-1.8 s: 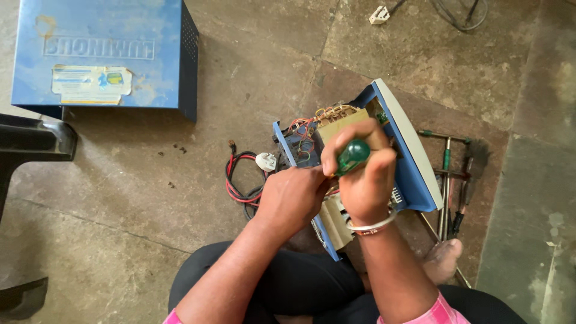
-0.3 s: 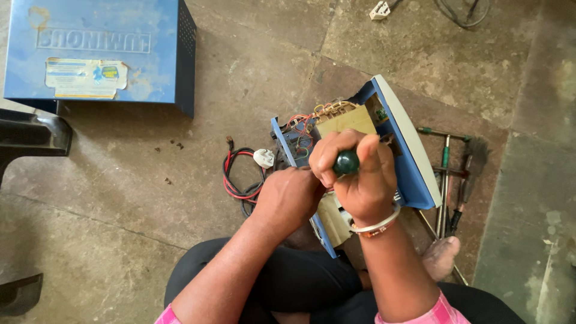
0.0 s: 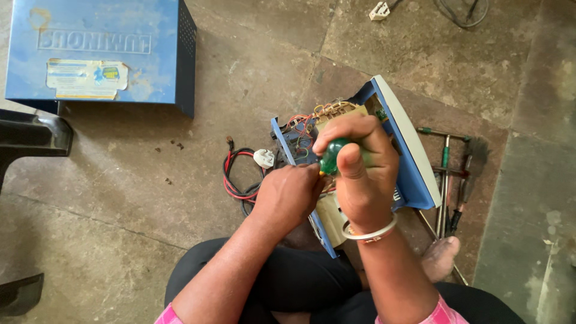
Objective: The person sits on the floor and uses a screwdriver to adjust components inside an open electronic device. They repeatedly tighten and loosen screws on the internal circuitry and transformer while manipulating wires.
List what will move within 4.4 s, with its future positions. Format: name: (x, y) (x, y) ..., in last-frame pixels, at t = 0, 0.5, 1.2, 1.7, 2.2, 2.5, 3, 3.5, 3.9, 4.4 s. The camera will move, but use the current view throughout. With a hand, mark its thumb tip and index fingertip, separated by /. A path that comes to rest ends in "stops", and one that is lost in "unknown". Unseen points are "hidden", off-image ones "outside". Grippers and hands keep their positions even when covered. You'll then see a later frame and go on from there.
green-handled screwdriver with yellow shaft: (328, 167) (342, 164) (323, 166) (322, 163) (330, 161) (331, 161) (323, 164) (338, 165) stops
right hand: (355, 160)/(332, 147) (378, 137)/(329, 159) (343, 167)/(305, 132) (340, 165)/(306, 128) (365, 151)/(316, 157) (369, 147)/(336, 132) (346, 162)/(318, 147) (368, 148)/(322, 148) (374, 148)/(330, 148) (372, 162)/(332, 156)

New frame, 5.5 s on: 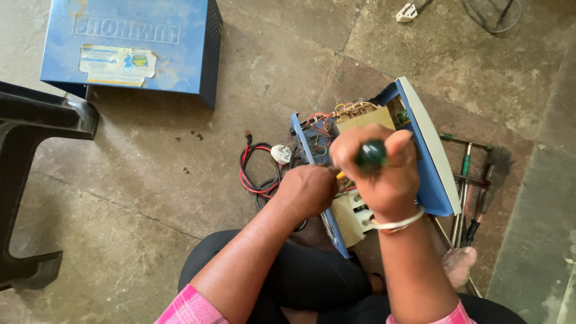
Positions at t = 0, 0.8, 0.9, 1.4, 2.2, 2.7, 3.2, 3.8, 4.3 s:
green-handled screwdriver with yellow shaft: (358, 163) (347, 164) (345, 160) (347, 156) (357, 159) (354, 163) (354, 161) (345, 168) (347, 168)
left hand: (331, 189)/(327, 192) (329, 186)/(327, 188) (330, 186)/(326, 189) (332, 186)/(326, 186) (342, 182)/(329, 185) (335, 188)/(326, 189) (340, 183)/(326, 186) stops
right hand: (406, 144)/(363, 150) (374, 169)/(336, 131) (368, 163)/(333, 128) (365, 154)/(337, 119) (391, 137)/(345, 153) (385, 140)/(343, 158) (370, 169)/(343, 159) (362, 160)/(333, 165) (364, 155)/(332, 162)

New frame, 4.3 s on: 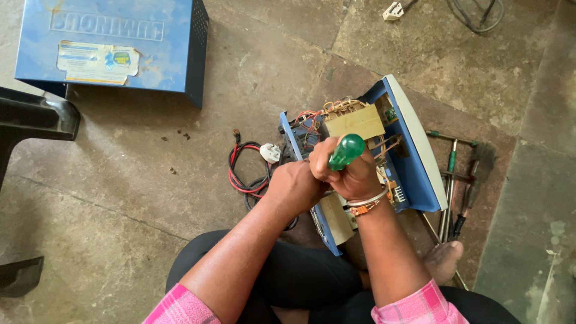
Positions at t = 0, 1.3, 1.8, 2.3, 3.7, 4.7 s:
green-handled screwdriver with yellow shaft: (336, 163) (331, 163) (332, 158) (346, 148) (339, 152) (488, 161)
left hand: (333, 181)/(319, 177) (328, 185)/(315, 181) (325, 178)/(316, 172) (327, 180)/(312, 182) (327, 185)/(313, 182) (313, 167)/(316, 164)
right hand: (353, 149)/(321, 157) (354, 153)/(316, 157) (349, 148)/(320, 148) (365, 132)/(331, 146) (355, 133)/(320, 156) (566, 174)/(447, 172)

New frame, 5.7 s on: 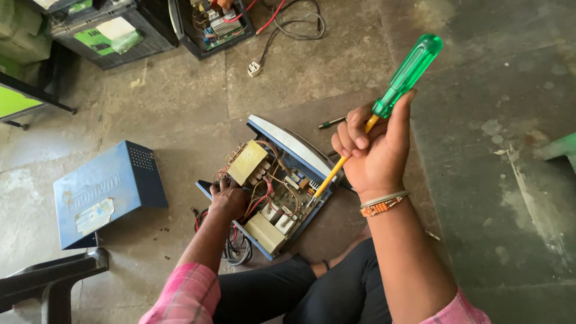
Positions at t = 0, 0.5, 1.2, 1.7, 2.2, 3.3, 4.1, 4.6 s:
green-handled screwdriver with yellow shaft: (377, 114) (373, 120) (363, 122) (361, 122) (360, 119) (353, 121) (345, 124) (345, 126)
left hand: (246, 204)/(250, 198) (246, 197)/(249, 188) (240, 203)/(244, 188) (241, 206)/(245, 192) (240, 206)/(245, 194) (243, 196)/(243, 188) (245, 198)/(243, 201) (243, 197)/(243, 196)
right hand: (416, 97)/(364, 129) (409, 100)/(359, 130) (397, 101)/(351, 134) (394, 101)/(350, 132) (392, 99)/(349, 129) (380, 100)/(343, 131) (371, 103)/(336, 131) (369, 105)/(336, 132)

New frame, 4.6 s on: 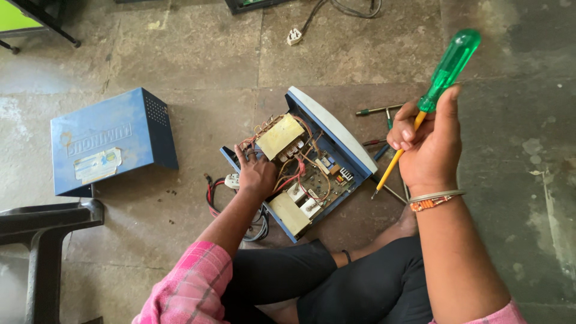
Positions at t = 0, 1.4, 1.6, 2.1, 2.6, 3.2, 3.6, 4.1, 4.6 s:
green-handled screwdriver with yellow shaft: (423, 112) (423, 119) (428, 117) (438, 115) (433, 117) (447, 111) (436, 125) (399, 125) (337, 146)
left hand: (270, 172)/(269, 171) (278, 171)/(281, 150) (277, 173)/(281, 157) (279, 174)/(285, 161) (279, 177)/(287, 159) (205, 195)/(203, 195) (173, 222)/(170, 225) (166, 201)/(166, 207) (312, 151)/(319, 137)
right hand: (463, 93)/(408, 118) (460, 98)/(406, 123) (467, 97)/(411, 122) (479, 96)/(420, 120) (473, 98)/(417, 127) (455, 100)/(437, 118) (441, 111)/(431, 125) (421, 111)/(399, 119) (330, 151)/(333, 140)

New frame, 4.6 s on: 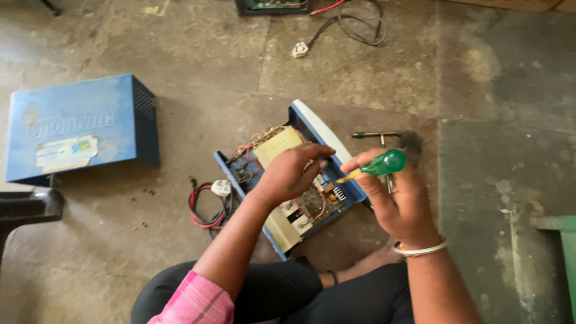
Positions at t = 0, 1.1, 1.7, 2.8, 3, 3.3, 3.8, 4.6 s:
green-handled screwdriver with yellow shaft: (367, 169) (333, 135) (328, 138) (333, 135) (335, 133) (331, 133) (322, 140) (319, 129)
left hand: (320, 166)/(327, 152) (323, 163)/(322, 159) (322, 164)/(323, 159) (326, 162)/(325, 157) (326, 159)/(326, 152) (325, 160)/(326, 153) (324, 158)/(327, 148) (329, 151)/(328, 147)
right hand: (362, 173)/(362, 162) (321, 142)/(327, 129) (317, 146)/(322, 133) (323, 140)/(327, 130) (325, 138)/(328, 127) (330, 112)/(329, 101) (337, 113)/(327, 122) (330, 104)/(319, 108)

